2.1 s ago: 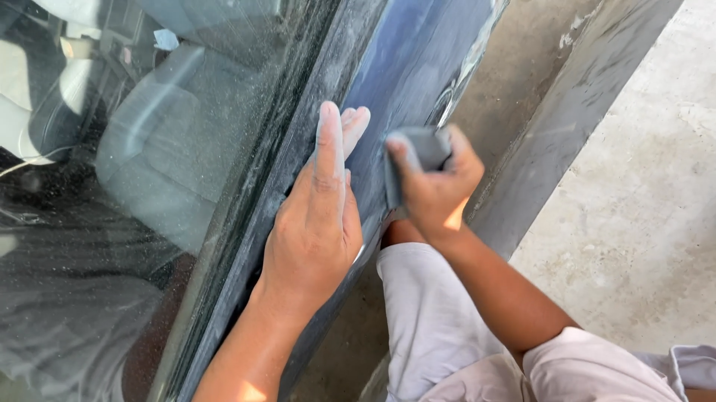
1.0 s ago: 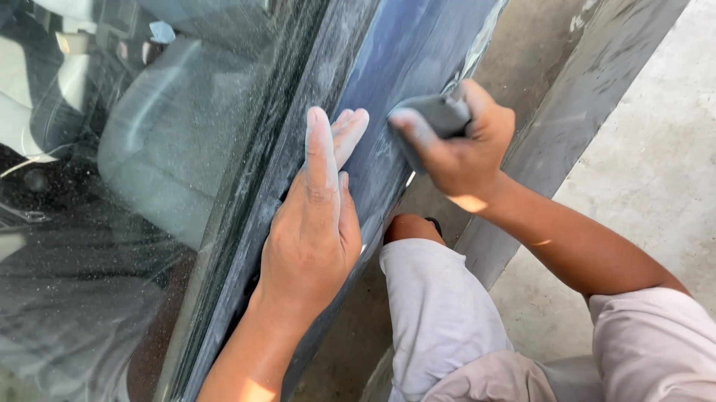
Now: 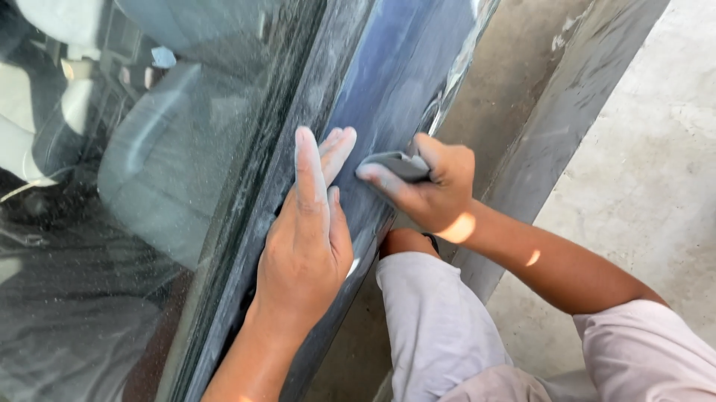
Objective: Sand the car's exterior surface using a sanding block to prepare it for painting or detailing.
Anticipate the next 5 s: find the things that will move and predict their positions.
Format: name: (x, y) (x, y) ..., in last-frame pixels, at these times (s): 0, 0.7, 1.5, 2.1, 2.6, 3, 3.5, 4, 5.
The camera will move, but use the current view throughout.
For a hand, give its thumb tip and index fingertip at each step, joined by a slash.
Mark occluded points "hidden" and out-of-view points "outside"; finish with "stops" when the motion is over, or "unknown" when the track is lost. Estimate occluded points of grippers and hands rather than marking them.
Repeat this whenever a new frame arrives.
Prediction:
folded grey sandpaper: (396, 170) (393, 167) (441, 105) (393, 245) (439, 175) (417, 172) (406, 170) (404, 181) (406, 178)
left hand: (328, 189)/(308, 140) (330, 191)/(300, 146) (329, 207)/(309, 161) (364, 253)/(352, 202) (327, 247)/(267, 178) (356, 224)/(308, 165) (350, 220)/(293, 167) (351, 221)/(287, 166) (359, 225)/(293, 168)
right hand: (362, 172)/(430, 178) (360, 167)/(426, 177) (412, 88)/(424, 91) (405, 209)/(407, 230) (424, 176)/(445, 177) (387, 169)/(406, 160) (384, 162)/(395, 167) (386, 172)/(390, 160) (387, 170)/(389, 166)

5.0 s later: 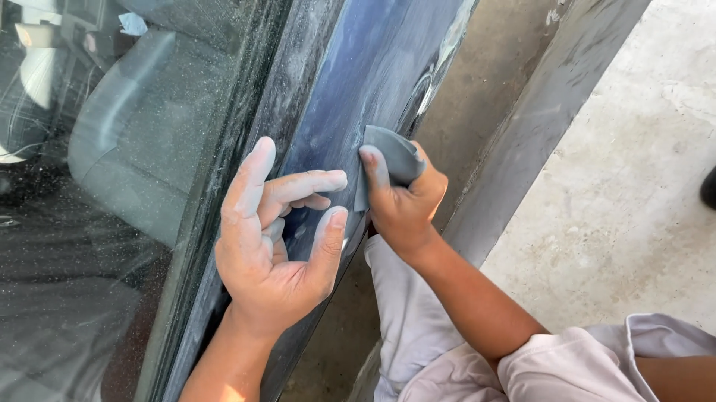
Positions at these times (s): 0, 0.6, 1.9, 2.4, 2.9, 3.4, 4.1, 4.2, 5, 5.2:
folded grey sandpaper: (390, 160) (387, 135) (377, 139) (421, 67) (400, 118) (388, 152) (414, 76) (384, 166) (395, 153) (397, 138)
right hand: (370, 151)/(372, 147) (363, 125)/(377, 125) (353, 135)/(372, 153) (395, 56)/(399, 55) (374, 107)/(386, 101) (364, 146)/(373, 159) (387, 68)/(415, 69) (363, 157)/(379, 173) (378, 135)/(392, 145) (373, 129)/(396, 149)

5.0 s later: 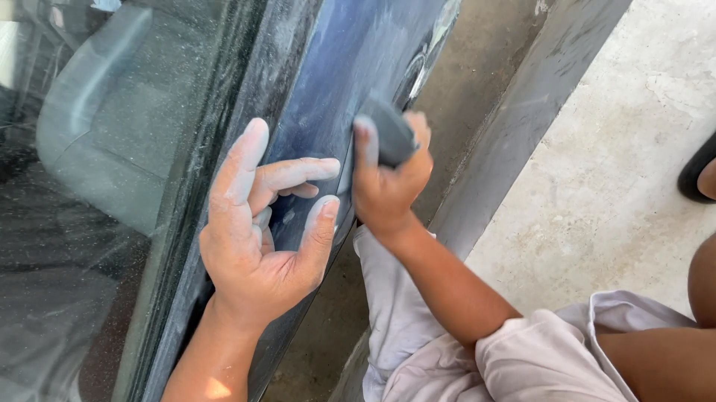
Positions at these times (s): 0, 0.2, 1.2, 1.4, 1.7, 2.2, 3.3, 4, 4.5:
folded grey sandpaper: (386, 134) (388, 117) (427, 63) (380, 134) (437, 42) (423, 58) (377, 148) (436, 46) (381, 121)
right hand: (369, 114)/(383, 125) (364, 106)/(387, 130) (403, 43)/(414, 42) (355, 125)/(370, 141) (414, 14)/(415, 19) (397, 42)/(414, 38) (353, 143)/(373, 163) (406, 25)/(423, 14) (358, 113)/(373, 121)

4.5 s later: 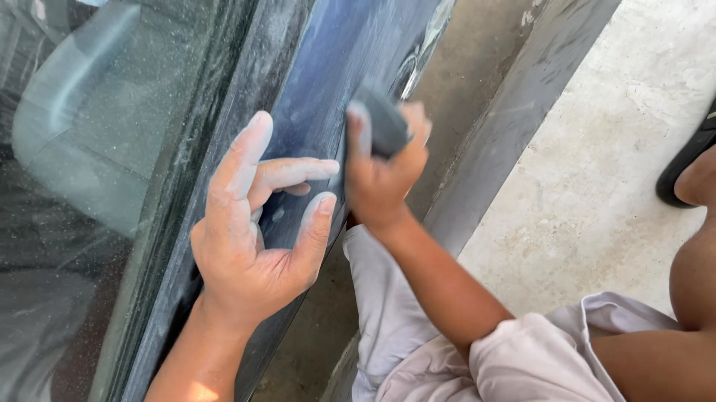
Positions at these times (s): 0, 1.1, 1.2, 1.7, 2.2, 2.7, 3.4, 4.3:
folded grey sandpaper: (379, 122) (413, 68) (422, 49) (381, 87) (342, 155) (346, 163) (446, 10) (426, 48)
left hand: (325, 195)/(258, 132) (330, 198)/(259, 129) (333, 198)/(258, 128) (322, 201)/(237, 129) (311, 203)/(217, 131) (304, 202)/(200, 128) (310, 202)/(205, 128) (317, 201)/(216, 129)
right hand: (356, 113)/(370, 122) (392, 53)/(405, 62) (396, 34)/(415, 69) (352, 78)/(373, 100) (311, 152)/(343, 155) (316, 150)/(351, 176) outside/(436, 17) (396, 28)/(414, 33)

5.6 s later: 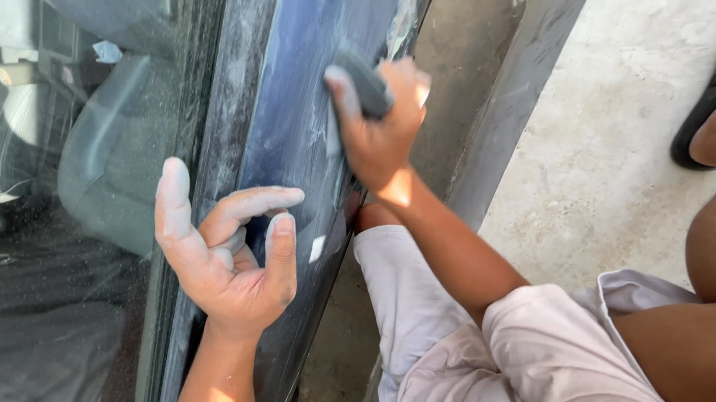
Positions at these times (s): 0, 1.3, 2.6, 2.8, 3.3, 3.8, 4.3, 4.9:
folded grey sandpaper: (362, 86) (348, 120) (349, 114) (337, 148) (338, 132) (347, 90) (383, 53) (347, 116)
right hand: (331, 80)/(363, 109) (323, 129)/(370, 121) (323, 123)/(371, 118) (312, 158)/(356, 144) (310, 145)/(361, 134) (316, 102)/(367, 90) (349, 40)/(366, 36) (317, 106)/(330, 96)

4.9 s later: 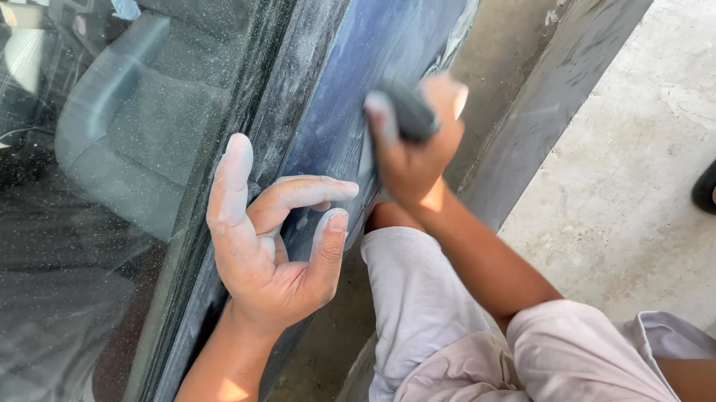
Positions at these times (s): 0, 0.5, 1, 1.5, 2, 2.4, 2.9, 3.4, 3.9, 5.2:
folded grey sandpaper: (405, 113) (444, 98) (491, 80) (390, 163) (395, 158) (423, 112) (417, 126) (417, 116) (415, 119) (381, 195)
left hand: (336, 213)/(238, 146) (333, 208)/(252, 148) (348, 208)/(323, 168) (341, 208)/(313, 161) (340, 203)/(302, 149) (349, 211)/(280, 142) (346, 206)/(259, 144) (349, 200)/(258, 136) (349, 203)/(250, 137) (350, 204)/(249, 141)

